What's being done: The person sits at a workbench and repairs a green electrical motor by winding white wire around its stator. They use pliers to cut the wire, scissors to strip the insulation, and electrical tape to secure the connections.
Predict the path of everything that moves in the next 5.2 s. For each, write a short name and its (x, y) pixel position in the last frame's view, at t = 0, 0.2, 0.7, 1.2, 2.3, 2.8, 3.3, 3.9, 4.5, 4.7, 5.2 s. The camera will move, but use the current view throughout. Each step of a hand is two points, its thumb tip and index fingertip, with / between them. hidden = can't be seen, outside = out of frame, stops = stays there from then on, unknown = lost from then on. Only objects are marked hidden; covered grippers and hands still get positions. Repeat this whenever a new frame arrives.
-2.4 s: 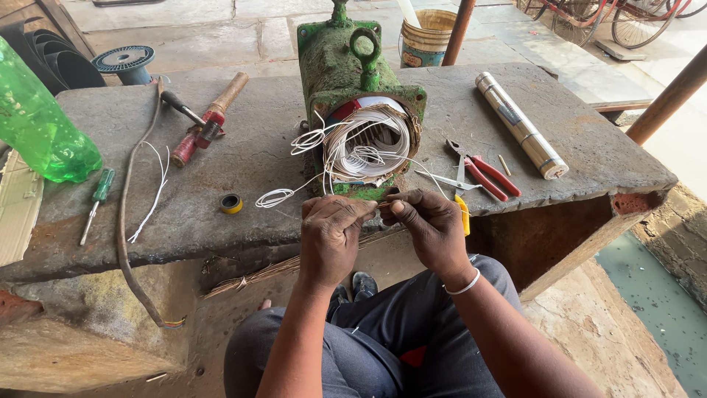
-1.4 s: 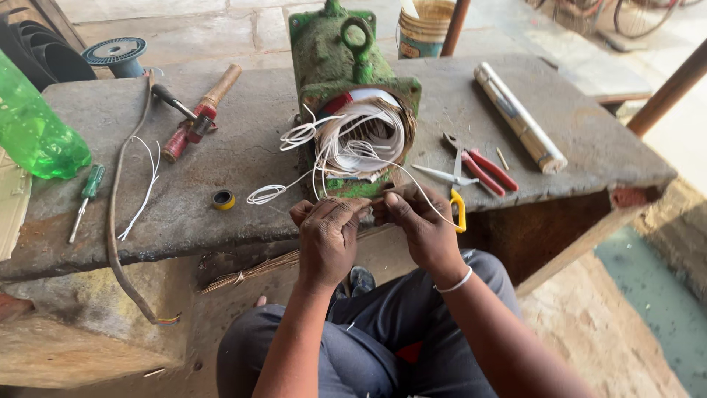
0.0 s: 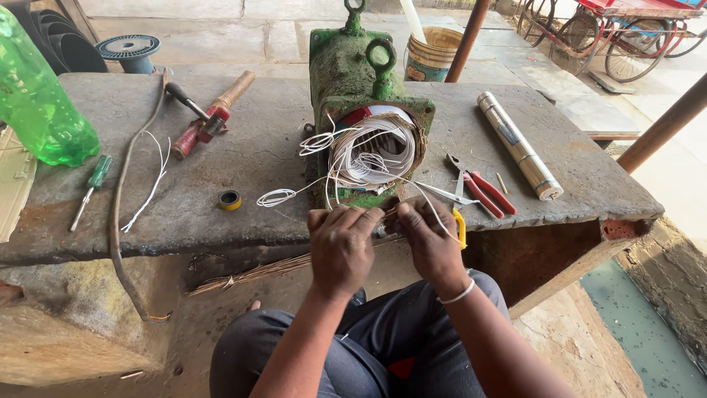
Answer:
white wire leads: (387, 210) (364, 209) (356, 209) (349, 202) (369, 198) (379, 190) (379, 192) (373, 192) (373, 197) stops
left hand: (368, 217)/(378, 210) (361, 219)/(370, 217) (357, 222)/(367, 217) (357, 218)/(369, 214) (362, 198)/(368, 187) (372, 192)/(372, 183) (369, 200)/(369, 194) (368, 204)/(369, 195) (366, 203)/(369, 198) (368, 204)/(369, 197) (372, 205)/(373, 203)
right hand: (405, 212)/(400, 210) (408, 287)/(403, 280) (448, 223)/(426, 210) (450, 201)/(416, 197) (389, 209)/(384, 199) (395, 203)/(390, 192) (390, 201)/(390, 194) (382, 202)/(379, 192) (381, 206)/(378, 197) stops

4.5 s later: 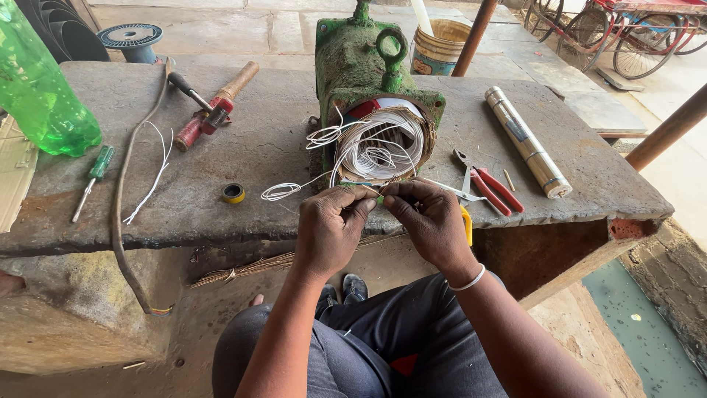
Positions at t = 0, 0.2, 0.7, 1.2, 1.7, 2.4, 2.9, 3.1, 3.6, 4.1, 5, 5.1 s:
right hand: (386, 201)/(383, 192) (386, 200)/(384, 194) (388, 202)/(384, 194) (389, 204)/(387, 193) (385, 203)/(384, 193) (385, 202)/(387, 187) (384, 201)/(385, 190) (386, 200)/(387, 190) (394, 204)/(381, 200) (387, 217)/(385, 212) (385, 206)/(396, 196) (387, 203)/(394, 192)

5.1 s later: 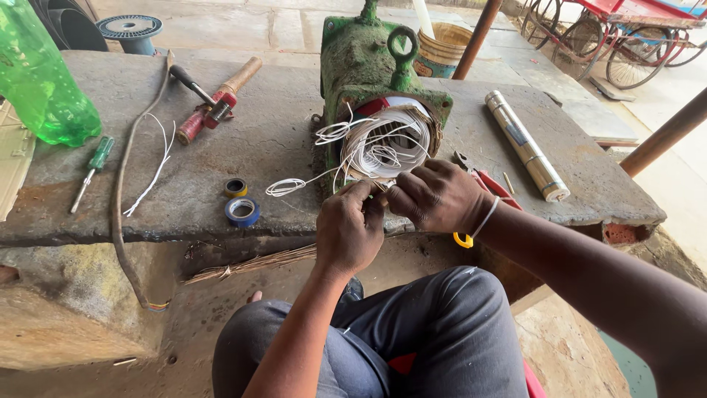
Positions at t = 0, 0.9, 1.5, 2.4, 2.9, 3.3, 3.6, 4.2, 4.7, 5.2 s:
white wire leads: (382, 189) (383, 193) (379, 190) (382, 195) (380, 190) (391, 204) (389, 206) (390, 205) (386, 202) (396, 205)
left hand: (380, 194)/(378, 196) (384, 202)/(385, 201) (381, 197)/(384, 201) (383, 199)/(383, 199) (378, 190)/(376, 205) (389, 208)/(399, 200) (387, 208)/(392, 209) (387, 205)/(390, 203) (384, 204)/(388, 208) (388, 200)/(385, 209)
right hand: (391, 201)/(399, 190) (393, 208)/(394, 208) (397, 209)/(389, 199) (392, 212)/(393, 203) (393, 201)/(399, 197) (394, 225)/(394, 220) (394, 219)/(400, 216) (400, 216)/(404, 208) (401, 216)/(402, 205) (449, 216)/(477, 165)

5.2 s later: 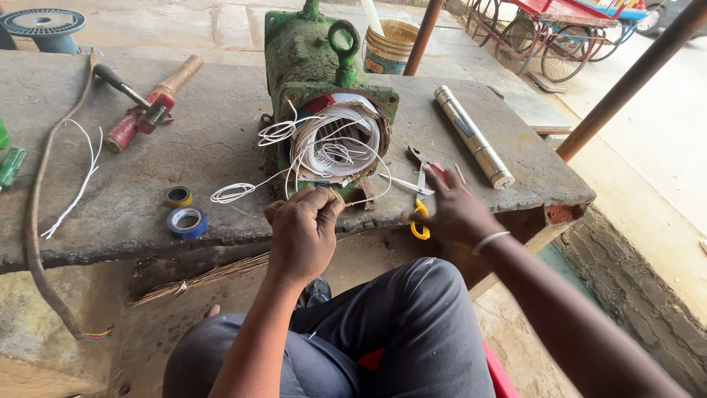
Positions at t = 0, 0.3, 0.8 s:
yellow-handled scissors: (420, 197) (399, 196) (408, 183)
right hand: (402, 210)/(425, 158) (394, 218)/(391, 192) (424, 184)/(445, 155)

